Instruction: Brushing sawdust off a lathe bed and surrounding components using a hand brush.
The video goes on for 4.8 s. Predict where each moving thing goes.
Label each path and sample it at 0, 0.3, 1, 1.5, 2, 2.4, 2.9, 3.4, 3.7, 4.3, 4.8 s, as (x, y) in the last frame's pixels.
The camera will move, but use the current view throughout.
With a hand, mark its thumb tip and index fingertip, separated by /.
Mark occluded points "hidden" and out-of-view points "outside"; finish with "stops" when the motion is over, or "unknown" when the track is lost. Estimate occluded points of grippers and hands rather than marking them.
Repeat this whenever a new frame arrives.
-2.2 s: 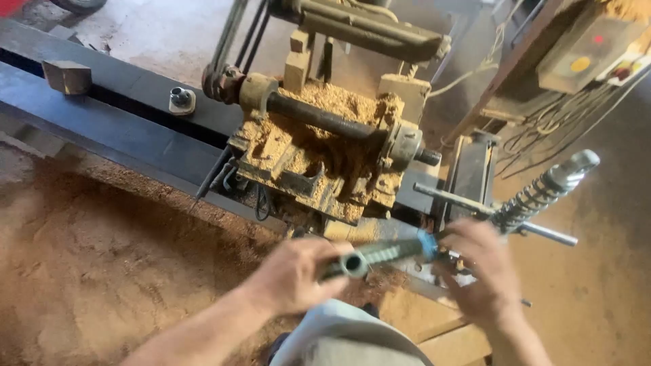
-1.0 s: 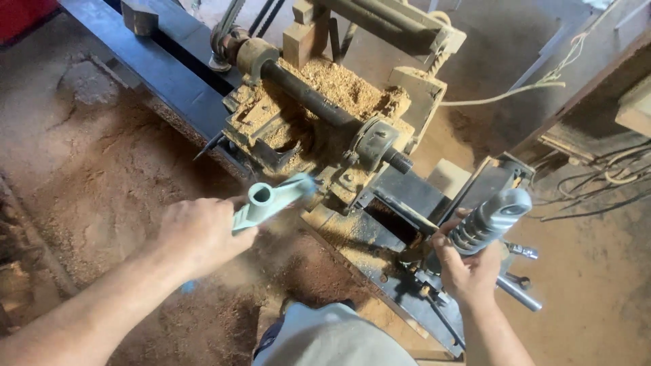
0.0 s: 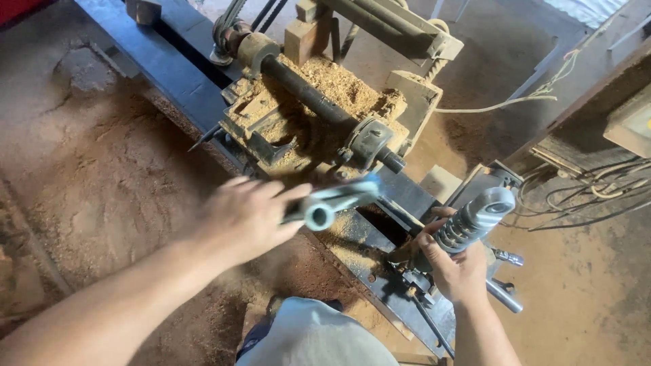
pale green brush head with blue and red bristles: (320, 205) (259, 152) (280, 175) (275, 191) (224, 174) (240, 175) (260, 159) (288, 183) (321, 211) (317, 247) (290, 241)
left hand: (302, 223)/(305, 193) (232, 170)/(248, 134) (280, 197)/(250, 203) (276, 203)/(262, 214) (219, 190)/(207, 183) (231, 196)/(210, 200) (261, 178)/(231, 183) (292, 206)/(267, 228) (312, 230)/(307, 224) (306, 268)/(286, 281) (283, 266)/(266, 271)
right hand: (424, 241)/(424, 239) (423, 240)/(425, 240) (423, 236)/(422, 235) (423, 237)/(427, 232) (424, 234)/(427, 226) (423, 233)/(426, 230) stops

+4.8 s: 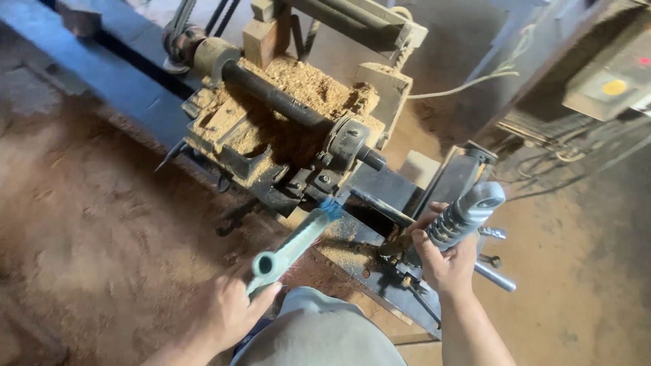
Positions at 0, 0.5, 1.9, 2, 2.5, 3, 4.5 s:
pale green brush head with blue and red bristles: (280, 259) (218, 269) (360, 224) (356, 234) (348, 289) (206, 302) (211, 193)
left hand: (276, 287)/(258, 294) (202, 300)/(199, 268) (192, 296)/(205, 283) (199, 295)/(211, 277) (202, 296)/(217, 282) (192, 301)/(210, 272) (210, 216)/(200, 177)
right hand: (417, 232)/(416, 233) (379, 283)/(406, 281) (336, 242)/(342, 236) (335, 260)/(340, 262) (341, 320)/(350, 318) (223, 314)/(215, 275) (416, 247)/(431, 206)

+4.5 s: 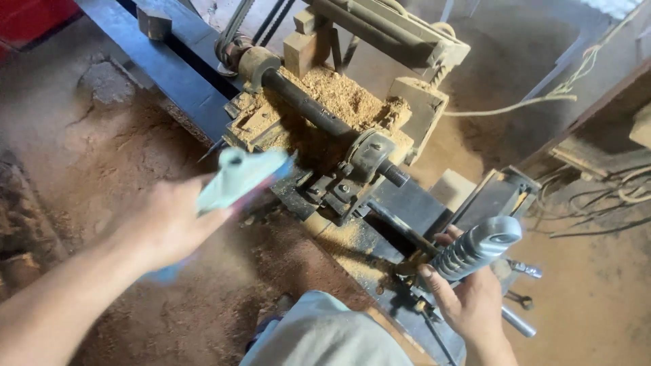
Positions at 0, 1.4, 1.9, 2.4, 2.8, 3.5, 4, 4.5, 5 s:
pale green brush head with blue and red bristles: (232, 191) (227, 199) (259, 176) (273, 163) (256, 179) (238, 117) (150, 132) (124, 132) (122, 136)
left hand: (228, 212)/(225, 175) (229, 212)/(224, 217) (246, 198)/(233, 202) (263, 183)/(249, 184) (247, 203)/(237, 202) (225, 133)/(215, 126) (126, 147)/(127, 136) (110, 151)/(114, 138) (117, 150)/(114, 143)
right hand: (425, 271)/(448, 231) (422, 262)/(427, 247) (424, 261)/(427, 248) (423, 260)/(428, 248) (424, 260)/(429, 245) (423, 257)/(438, 234) (414, 250)/(439, 229) (415, 250)/(437, 230) (418, 249)/(442, 227)

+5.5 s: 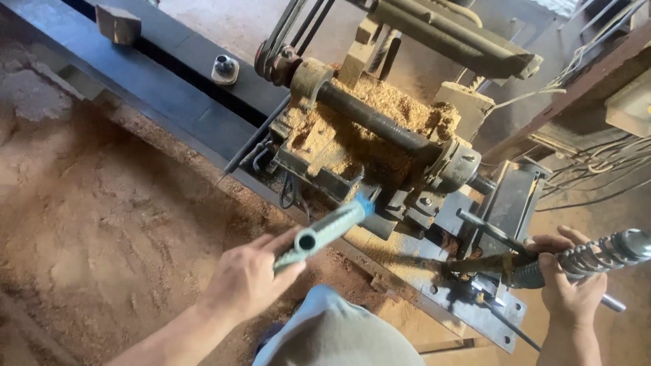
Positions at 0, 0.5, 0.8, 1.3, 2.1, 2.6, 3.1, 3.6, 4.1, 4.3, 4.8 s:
pale green brush head with blue and red bristles: (315, 236) (348, 244) (352, 218) (327, 309) (323, 153) (261, 169) (259, 139) (287, 136) (269, 160) (253, 259) (304, 177)
left hand: (301, 266)/(299, 232) (324, 278)/(327, 242) (339, 241)/(332, 249) (308, 326)/(310, 301) (237, 348)/(240, 322) (251, 364)/(248, 339) (261, 351)/(262, 326) (275, 339)/(275, 318) (281, 365)/(260, 305) (266, 306)/(218, 291) (314, 205)/(298, 198)
right hand: (542, 253)/(557, 232) (478, 289)/(498, 283) (388, 287)/(398, 255) (331, 331)/(337, 278) (354, 158)/(346, 143) (324, 180)/(276, 161) (310, 141)/(279, 126) (325, 145)/(309, 137) (308, 163)/(289, 156) (286, 244)/(262, 240) (373, 212)/(377, 207)

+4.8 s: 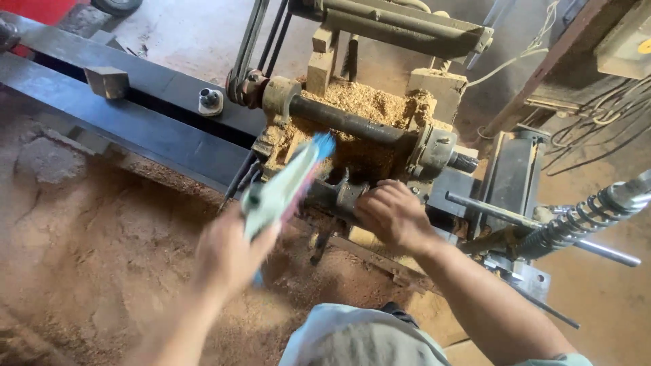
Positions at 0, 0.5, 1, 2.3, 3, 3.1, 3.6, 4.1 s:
pale green brush head with blue and red bristles: (277, 195) (247, 203) (230, 181) (206, 144) (200, 171) (182, 141) (199, 144) (237, 166)
left hand: (289, 220)/(276, 216) (251, 224)/(223, 223) (228, 201)/(215, 195) (200, 160)/(194, 149) (210, 194)/(177, 194) (196, 161)/(165, 167) (201, 160)/(178, 165) (239, 185)/(217, 195)
right hand: (353, 215)/(357, 209) (365, 207)/(363, 199) (363, 210)/(364, 197) (364, 206)/(364, 193) stops

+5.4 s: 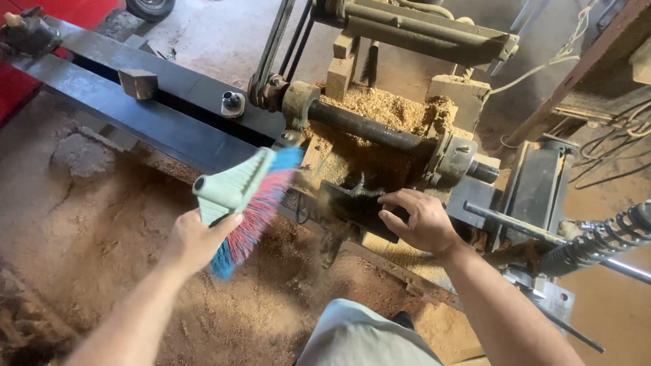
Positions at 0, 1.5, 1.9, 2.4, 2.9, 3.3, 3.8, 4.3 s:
pale green brush head with blue and red bristles: (242, 198) (297, 151) (280, 152) (289, 147) (282, 135) (273, 130) (264, 142) (242, 150)
left hand: (256, 218)/(232, 226) (287, 179)/(273, 163) (289, 162)/(264, 147) (302, 163)/(278, 146) (281, 153)/(260, 140) (279, 149)/(254, 133) (267, 157)/(245, 144) (245, 169)/(223, 156)

